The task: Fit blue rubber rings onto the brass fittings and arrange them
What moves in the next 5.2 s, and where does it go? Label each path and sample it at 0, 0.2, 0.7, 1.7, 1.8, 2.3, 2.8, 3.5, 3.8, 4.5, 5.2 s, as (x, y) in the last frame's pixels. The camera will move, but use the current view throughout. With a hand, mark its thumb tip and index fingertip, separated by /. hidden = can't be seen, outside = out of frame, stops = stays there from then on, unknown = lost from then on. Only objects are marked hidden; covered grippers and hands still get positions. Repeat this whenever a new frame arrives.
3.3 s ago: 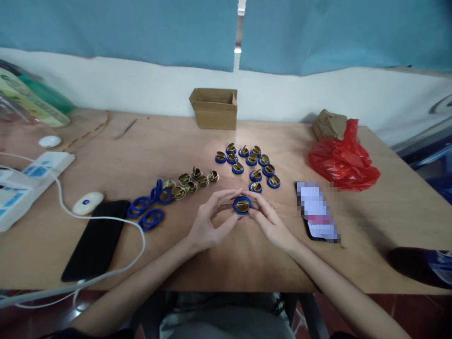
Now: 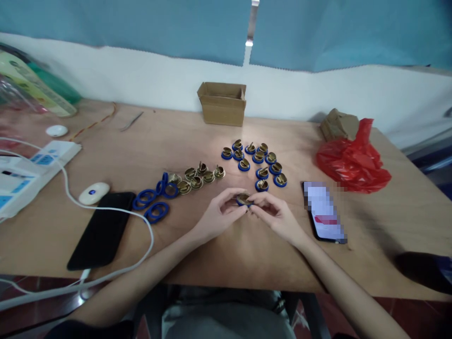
brass fitting with blue ring: (244, 202) (242, 201) (240, 203) (242, 205) (244, 207) (250, 225) (248, 219) (247, 213) (245, 209) (240, 209) (248, 182)
left hand: (247, 208)/(247, 194) (246, 209)/(244, 195) (247, 210)/(242, 200) (249, 213)/(243, 201) (251, 217)/(244, 202) (253, 242)/(251, 219) (251, 232)/(248, 213) (253, 228)/(246, 203) (253, 224)/(246, 196) (244, 215)/(248, 201) (240, 209)/(242, 211)
right hand: (250, 207)/(248, 202) (259, 198)/(256, 193) (269, 202)/(277, 200) (264, 201)/(269, 206) (263, 201)/(269, 207) (257, 207)/(263, 211) (261, 205)/(262, 204) (265, 194)/(273, 208) (263, 198)/(258, 211) (266, 192)/(270, 205) (264, 193)/(267, 206)

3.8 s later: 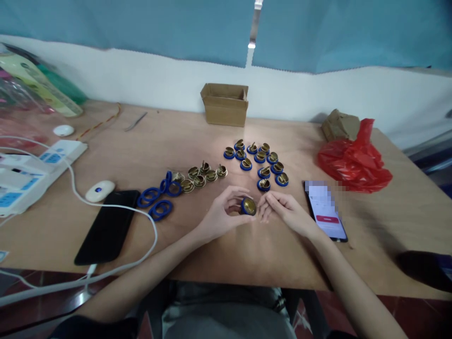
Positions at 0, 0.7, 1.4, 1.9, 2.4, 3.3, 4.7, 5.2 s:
brass fitting with blue ring: (248, 206) (242, 207) (251, 180) stops
brass fitting: (222, 171) (222, 171) (222, 171) (225, 177) (247, 191) (251, 206) stops
left hand: (256, 221)/(248, 194) (246, 213)/(250, 200) (242, 207)/(244, 210) (228, 180)/(232, 174) (246, 197)/(251, 184) (253, 204)/(255, 203) (251, 208)/(255, 202) (249, 201)/(254, 204)
right hand: (265, 196)/(261, 209) (268, 190)/(272, 204) (266, 191)/(270, 204) (258, 200)/(267, 212) (268, 199)/(267, 208) (259, 203)/(261, 210) (257, 206)/(260, 212) (250, 218)/(247, 221)

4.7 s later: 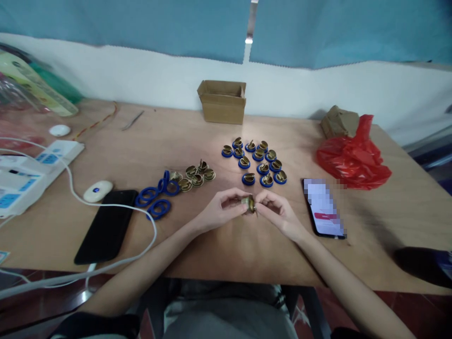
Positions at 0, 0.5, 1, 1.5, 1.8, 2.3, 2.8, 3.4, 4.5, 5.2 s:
brass fitting: (249, 204) (246, 205) (247, 206) (244, 204) (246, 201) (246, 202) (232, 194) (225, 168) stops
brass fitting: (209, 174) (209, 174) (209, 174) (209, 174) (209, 174) (209, 174) (209, 174) (209, 174) (238, 196) (240, 198)
left hand: (249, 207)/(253, 200) (247, 200)/(252, 202) (248, 205)/(251, 206) (247, 205)/(251, 205) (245, 198)/(250, 195) (250, 208)/(251, 199) (235, 198)/(238, 191) (229, 187)/(230, 170) (239, 197)/(242, 197) (240, 191)/(240, 189)
right hand: (255, 205)/(258, 210) (248, 217)/(245, 220) (248, 219)/(243, 223) (248, 217)/(242, 220) (249, 210)/(254, 203) (254, 202)/(262, 211) (261, 197)/(268, 206) (258, 200)/(265, 209) (275, 200)/(276, 200) (272, 196)/(274, 200)

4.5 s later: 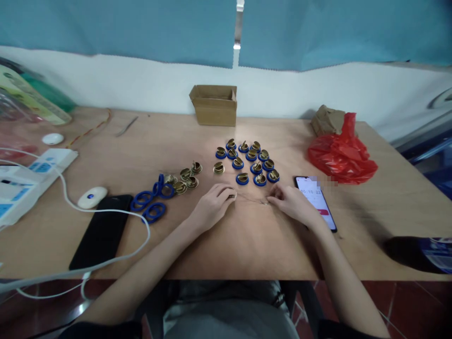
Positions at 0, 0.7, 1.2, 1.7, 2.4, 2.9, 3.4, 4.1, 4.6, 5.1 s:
brass fitting: (231, 196) (233, 197) (236, 198) (234, 201) (234, 205) (237, 204) (235, 205) (236, 202) (237, 200) (239, 198)
left hand: (233, 197)/(236, 197) (233, 191)/(234, 189) (235, 194)/(241, 192) (233, 192)/(234, 203) (240, 195)/(234, 206) (238, 201)/(243, 203) (238, 206)/(242, 205) (239, 203)/(242, 197) (237, 198)/(242, 193) (239, 200)/(234, 196)
right hand: (269, 198)/(270, 198) (266, 194)/(267, 199) (253, 197)/(252, 202) (254, 193)/(256, 202) (241, 204)/(243, 209) (237, 215)/(239, 217) (236, 218)/(237, 219) (239, 213)/(240, 220) (242, 207)/(244, 206) (242, 207)/(241, 206)

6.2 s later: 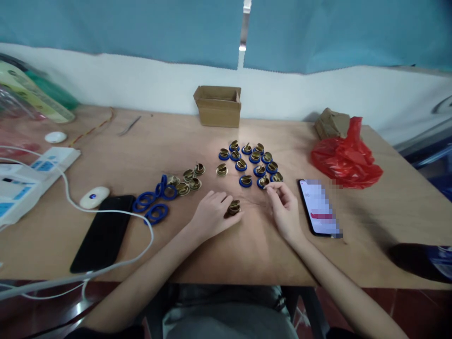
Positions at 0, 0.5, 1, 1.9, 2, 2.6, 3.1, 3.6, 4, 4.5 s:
brass fitting: (233, 208) (235, 189) (235, 189) (235, 189) (235, 189) (235, 189) (234, 186) (237, 193) (247, 200) (247, 200)
blue rubber ring: (163, 186) (163, 186) (162, 185) (160, 183) (159, 184) (204, 188) (235, 186) (237, 195) (248, 199) (247, 199)
left hand: (240, 210)/(231, 209) (220, 189)/(216, 173) (199, 174)/(189, 163) (168, 188)/(169, 174) (169, 188)/(167, 175) (208, 190)/(200, 188) (239, 191)/(236, 181) (239, 198)/(238, 185) (248, 211)/(246, 182) (242, 197)/(247, 194)
right hand: (267, 187)/(265, 190) (260, 191)/(259, 197) (253, 200)/(252, 204) (250, 205)/(247, 207) (250, 205)/(247, 208) (252, 205)/(248, 207) (251, 205)/(247, 207) (248, 205)/(247, 202) (254, 206)/(249, 208) (256, 203)/(253, 195)

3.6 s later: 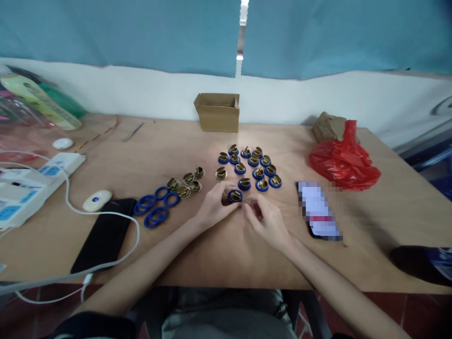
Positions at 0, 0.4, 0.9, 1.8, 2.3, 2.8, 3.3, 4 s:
brass fitting: (221, 172) (221, 172) (221, 172) (221, 172) (221, 172) (221, 172) (221, 172) (219, 219)
brass fitting: (235, 196) (245, 202) (245, 202) (246, 200) (242, 201) (232, 198) (229, 180) (229, 180)
blue rubber ring: (235, 197) (245, 201) (245, 200) (246, 199) (242, 198) (232, 200) (229, 183) (229, 183)
left hand: (238, 201)/(237, 188) (246, 213)/(244, 184) (240, 199)/(246, 196) (244, 206)/(249, 195) (241, 205)/(245, 195) (234, 205)/(233, 196) (219, 177)/(224, 163) (221, 223)/(222, 215)
right hand: (247, 207)/(245, 204) (251, 208)/(247, 210) (254, 204)/(250, 197) (251, 198)/(248, 201) (246, 202)/(246, 203) (245, 205)/(244, 204) (245, 207)/(243, 208) (244, 210)/(240, 212)

